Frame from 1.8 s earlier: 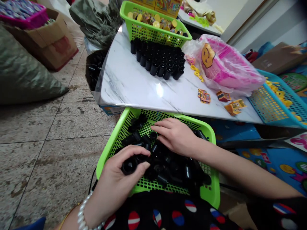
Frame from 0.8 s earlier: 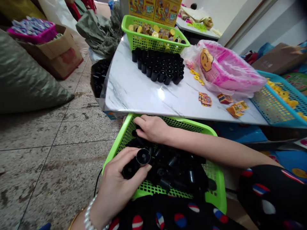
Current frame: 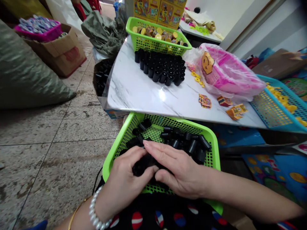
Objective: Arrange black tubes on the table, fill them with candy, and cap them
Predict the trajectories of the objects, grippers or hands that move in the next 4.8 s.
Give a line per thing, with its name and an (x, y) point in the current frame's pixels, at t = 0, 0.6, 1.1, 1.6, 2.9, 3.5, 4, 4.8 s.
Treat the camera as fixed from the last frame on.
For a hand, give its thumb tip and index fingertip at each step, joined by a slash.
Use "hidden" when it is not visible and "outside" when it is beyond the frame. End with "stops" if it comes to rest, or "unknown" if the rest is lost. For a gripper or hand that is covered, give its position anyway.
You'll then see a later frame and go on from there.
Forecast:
green plastic basket of black tubes: (163, 161) (163, 161) (163, 161) (163, 161) (163, 161) (172, 161) (168, 160) (152, 155)
bunch of black tubes: (143, 165) (148, 103) (128, 60) (131, 60) hidden hidden hidden hidden
black plastic tube: (157, 124) (161, 102) (144, 73) (139, 65) hidden hidden hidden hidden
left hand: (153, 166)/(157, 155) (159, 107)/(160, 97) (136, 61)/(134, 59) (136, 61)/(133, 56) unknown
right hand: (157, 175)/(146, 149) (159, 107)/(157, 110) (141, 77)/(144, 76) (135, 69)/(141, 65) (177, 122)/(173, 122) (194, 139)/(188, 128) (204, 153)/(200, 134) (154, 150)/(150, 146)

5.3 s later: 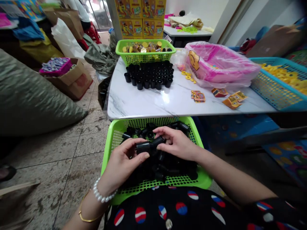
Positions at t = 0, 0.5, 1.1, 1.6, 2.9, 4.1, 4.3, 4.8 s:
bunch of black tubes: (143, 148) (144, 166) (136, 163) (133, 160) (137, 168) (137, 164) stops
black plastic tube: hidden hidden hidden (155, 137) (148, 157) hidden hidden hidden
black plastic tube: hidden hidden hidden hidden hidden (140, 138) (141, 139) (137, 151)
left hand: (148, 152)/(145, 144) (146, 172)/(151, 161) (144, 166)/(146, 157) (142, 162)/(143, 152) (146, 169)/(149, 162) (145, 165)/(146, 154) (144, 164)/(146, 154) (147, 166)/(149, 156)
right hand: (159, 146)/(154, 133) (156, 173)/(148, 156) (152, 136)/(144, 134) (158, 142)/(151, 132) (151, 164)/(144, 153) (143, 140)/(141, 136) (146, 143)/(141, 135) (146, 156)/(135, 140)

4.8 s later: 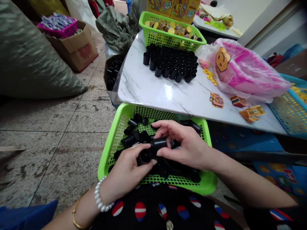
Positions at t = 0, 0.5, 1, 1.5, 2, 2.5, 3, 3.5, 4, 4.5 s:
bunch of black tubes: (146, 155) (146, 156) (146, 159) (146, 152) (146, 141) (140, 61) (146, 63) hidden hidden hidden
black plastic tube: (159, 144) (155, 149) (161, 138) (165, 139) (171, 140) (194, 76) (189, 76) (189, 76) hidden hidden
left hand: (155, 161)/(158, 150) (156, 162)/(160, 154) (156, 163)/(160, 154) (154, 165)/(159, 160) unknown
right hand: (160, 151)/(152, 130) (158, 157)/(150, 143) (163, 142)/(159, 132) (144, 188)/(133, 164) (165, 150)/(152, 132) (187, 82)/(191, 75) (187, 96)/(186, 97) (164, 133)/(161, 128) (158, 136)/(157, 134) (157, 138)/(156, 139)

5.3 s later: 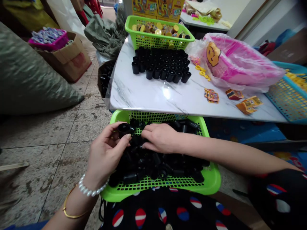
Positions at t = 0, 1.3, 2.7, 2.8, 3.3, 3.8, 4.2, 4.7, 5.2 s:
bunch of black tubes: (125, 130) (137, 156) (136, 134) (134, 138) (126, 149) (133, 156) (134, 159) (135, 164) (128, 157)
black plastic tube: hidden hidden hidden hidden hidden (149, 136) (147, 149) (146, 155) hidden
left hand: (132, 136)/(126, 125) (142, 165)/(143, 150) (149, 136)/(143, 140) (151, 139)/(144, 133) (141, 149)/(140, 137) (144, 159)/(143, 146) (144, 162)/(146, 149) (144, 164)/(149, 157) (141, 157)/(140, 148)
right hand: (144, 147)/(145, 140) (159, 142)/(151, 141) (153, 131)/(151, 131) (151, 133)/(149, 128) (144, 128)/(142, 125) (147, 139)/(150, 134) (148, 154)/(156, 155) (148, 161)/(142, 150) (151, 148)/(145, 139)

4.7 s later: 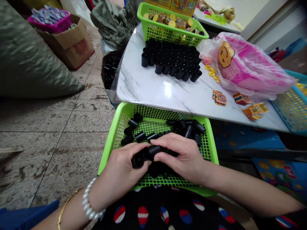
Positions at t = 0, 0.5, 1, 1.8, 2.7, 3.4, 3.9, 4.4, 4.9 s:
bunch of black tubes: (140, 158) (134, 151) (140, 156) (132, 164) (136, 135) (146, 60) (145, 57) (144, 67) (142, 72)
black plastic tube: hidden (153, 137) (146, 132) (151, 132) (162, 112) (176, 72) stops
left hand: (149, 160)/(154, 153) (147, 152)/(146, 142) (151, 159)/(152, 152) (145, 166)/(150, 157) (152, 133)/(153, 121) (151, 70)/(143, 59) (154, 62)/(143, 52) (149, 69)/(144, 67) (145, 75)/(146, 69)
right hand: (155, 157)/(149, 145) (156, 144)/(150, 135) (150, 134)/(143, 130) (154, 137)/(150, 127) (166, 121)/(163, 106) (176, 79)/(181, 78) (171, 87)/(174, 88) (172, 88)/(172, 91) (184, 106)/(182, 109)

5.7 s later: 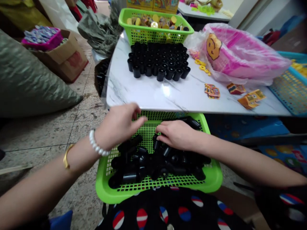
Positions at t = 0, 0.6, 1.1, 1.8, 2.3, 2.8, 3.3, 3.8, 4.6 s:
bunch of black tubes: hidden (141, 140) (144, 167) (142, 171) (112, 161) (132, 143) (147, 131) (158, 121) (151, 131)
black plastic tube: hidden (153, 128) (159, 165) (153, 165) hidden hidden hidden hidden hidden
black plastic tube: hidden hidden hidden hidden hidden hidden (168, 124) (178, 125) (170, 130)
left hand: (146, 117)/(140, 114) (144, 146)/(142, 138) (149, 172)/(154, 159) (147, 174)/(153, 166) (129, 153)/(123, 160) (135, 122)/(136, 124) (148, 132)/(148, 125) (168, 126)/(164, 125) (153, 125)/(153, 129)
right hand: (158, 138)/(160, 137) (154, 133)/(155, 135) (163, 172)/(153, 157) (156, 171)/(148, 155) (135, 142)/(130, 139) (157, 136)/(155, 137) (166, 128)/(159, 120) (180, 131)/(175, 118) (169, 138)/(171, 127)

